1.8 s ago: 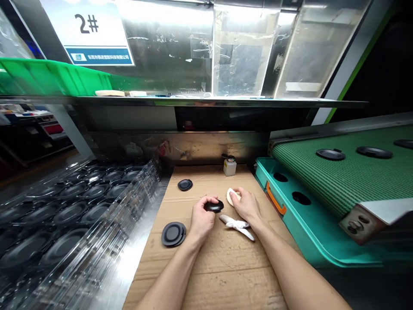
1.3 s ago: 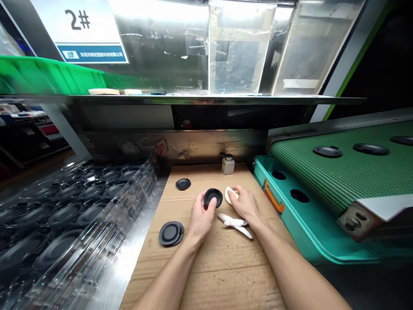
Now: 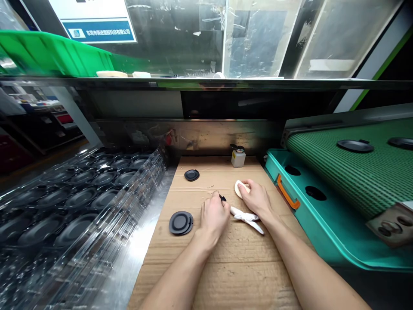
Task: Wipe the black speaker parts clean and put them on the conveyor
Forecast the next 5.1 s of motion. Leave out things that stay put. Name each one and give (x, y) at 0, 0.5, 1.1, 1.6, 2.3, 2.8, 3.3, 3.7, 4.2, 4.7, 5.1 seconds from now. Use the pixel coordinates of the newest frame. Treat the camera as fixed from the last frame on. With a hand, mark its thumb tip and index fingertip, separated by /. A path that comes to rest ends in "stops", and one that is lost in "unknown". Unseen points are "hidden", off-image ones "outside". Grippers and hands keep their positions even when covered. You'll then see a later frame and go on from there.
round black speaker part: (221, 200) (221, 195) (230, 199) (232, 201) (236, 205) (235, 203) (222, 201) (209, 182) (200, 177) (191, 173) (191, 173)
round black speaker part: (355, 146) (355, 146) (355, 146) (355, 146) (355, 146) (355, 146) (355, 146) (355, 146) (355, 146) (347, 136) (219, 193)
left hand: (225, 202)/(224, 194) (224, 196)/(218, 186) (224, 204)/(227, 201) (223, 204)/(227, 207) (226, 207)/(231, 212) (226, 205)/(231, 209) (225, 202)/(219, 188) (211, 190)/(209, 172) (215, 161)/(206, 148) (370, 145)/(345, 136) (226, 186)/(222, 186)
right hand: (240, 185)/(241, 184) (240, 185)/(241, 184) (240, 185)/(241, 184) (241, 185)/(241, 184) (240, 185)/(241, 184) (240, 185)/(241, 184) (241, 185)/(242, 184) (241, 184)/(241, 184) (244, 182)/(243, 184) (250, 187)/(245, 183) (241, 193)/(239, 185)

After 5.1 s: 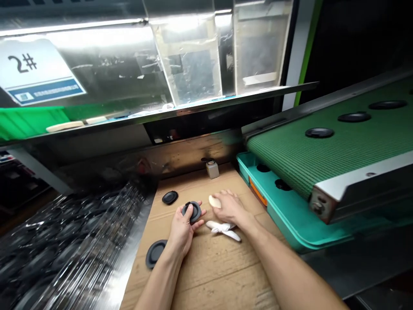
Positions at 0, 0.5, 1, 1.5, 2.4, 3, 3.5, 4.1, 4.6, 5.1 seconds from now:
round white wiping pad: (215, 201) (191, 211) (196, 200) (197, 199) (201, 203) (194, 217) (202, 218) (192, 208) (194, 206) (195, 205)
left hand: (197, 204)/(194, 204) (185, 205)/(192, 199) (187, 205)/(194, 198) (188, 205)/(195, 199) (186, 205)/(190, 200) (188, 205)/(193, 200) (189, 206)/(194, 201) (188, 205)/(194, 199) (187, 206)/(193, 200) (190, 206)/(197, 200)
right hand: (215, 205)/(214, 198) (192, 219)/(190, 212) (194, 212)/(194, 203) (194, 212)/(195, 202) (200, 208)/(200, 196) (193, 214)/(192, 212) (197, 214)/(196, 214) (192, 207)/(193, 200) (194, 206)/(197, 197) (197, 202)/(200, 190)

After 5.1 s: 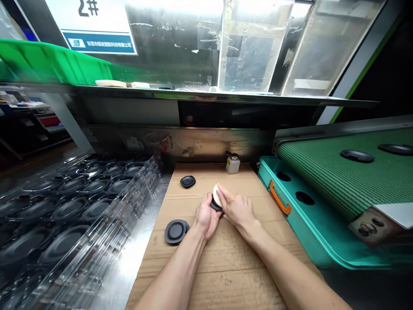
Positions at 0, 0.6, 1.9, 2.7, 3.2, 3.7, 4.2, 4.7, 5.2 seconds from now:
round white wiping pad: (217, 195) (224, 189) (231, 198) (236, 187) (235, 193) (233, 190) (220, 197) (227, 192) (221, 205)
right hand: (221, 192)/(223, 182) (226, 190)/(227, 184) (231, 192)/(229, 193) (237, 187)/(237, 182) (235, 191)/(236, 189) (233, 187)/(233, 185) (223, 197)/(222, 189) (224, 194)/(225, 189) (222, 201)/(221, 202)

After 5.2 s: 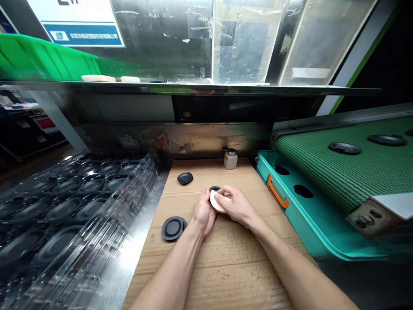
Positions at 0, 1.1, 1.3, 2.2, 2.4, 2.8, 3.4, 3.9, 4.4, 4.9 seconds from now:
round white wiping pad: (217, 201) (224, 198) (224, 205) (225, 194) (218, 197) (237, 184) (237, 188) stops
right hand: (219, 197)/(218, 198) (227, 192)/(223, 193) (221, 200)/(218, 202) (227, 188)/(225, 187) (224, 190)/(222, 182) (236, 182)/(236, 180) (237, 185)/(238, 184) stops

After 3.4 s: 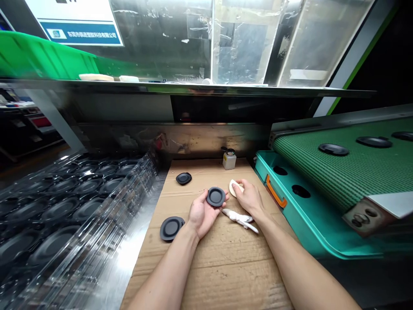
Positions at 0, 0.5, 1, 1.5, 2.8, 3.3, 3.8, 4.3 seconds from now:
round white wiping pad: (235, 188) (235, 188) (234, 189) (235, 188) (206, 192) (214, 183) (224, 188) (213, 190)
right hand: (235, 185)/(236, 184) (235, 185)/(236, 184) (235, 185)/(236, 184) (235, 185)/(236, 184) (208, 199)/(202, 190) (211, 197)/(207, 188) (219, 194)/(226, 182) (214, 192)/(217, 191)

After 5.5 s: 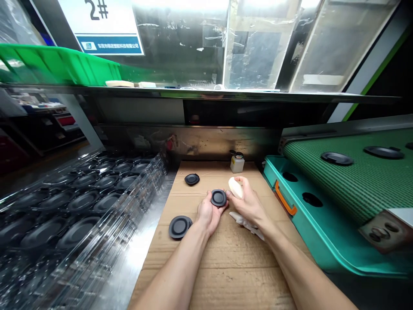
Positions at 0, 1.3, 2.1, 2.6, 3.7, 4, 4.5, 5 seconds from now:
round black speaker part: (219, 198) (219, 196) (220, 198) (218, 198) (222, 201) (233, 197) stops
round white wiping pad: (236, 188) (221, 194) (219, 198) (227, 200) (244, 189) stops
left hand: (210, 191)/(218, 190) (213, 190)/(221, 189) (214, 190)/(221, 189) (211, 190)/(220, 190) (215, 191)/(225, 191) (233, 197)/(228, 186) (248, 210)/(222, 180) (247, 210)/(222, 183)
right hand: (228, 190)/(234, 180) (220, 203)/(226, 203) (222, 203)/(224, 202) (225, 197)/(225, 202) (244, 186)/(248, 190) stops

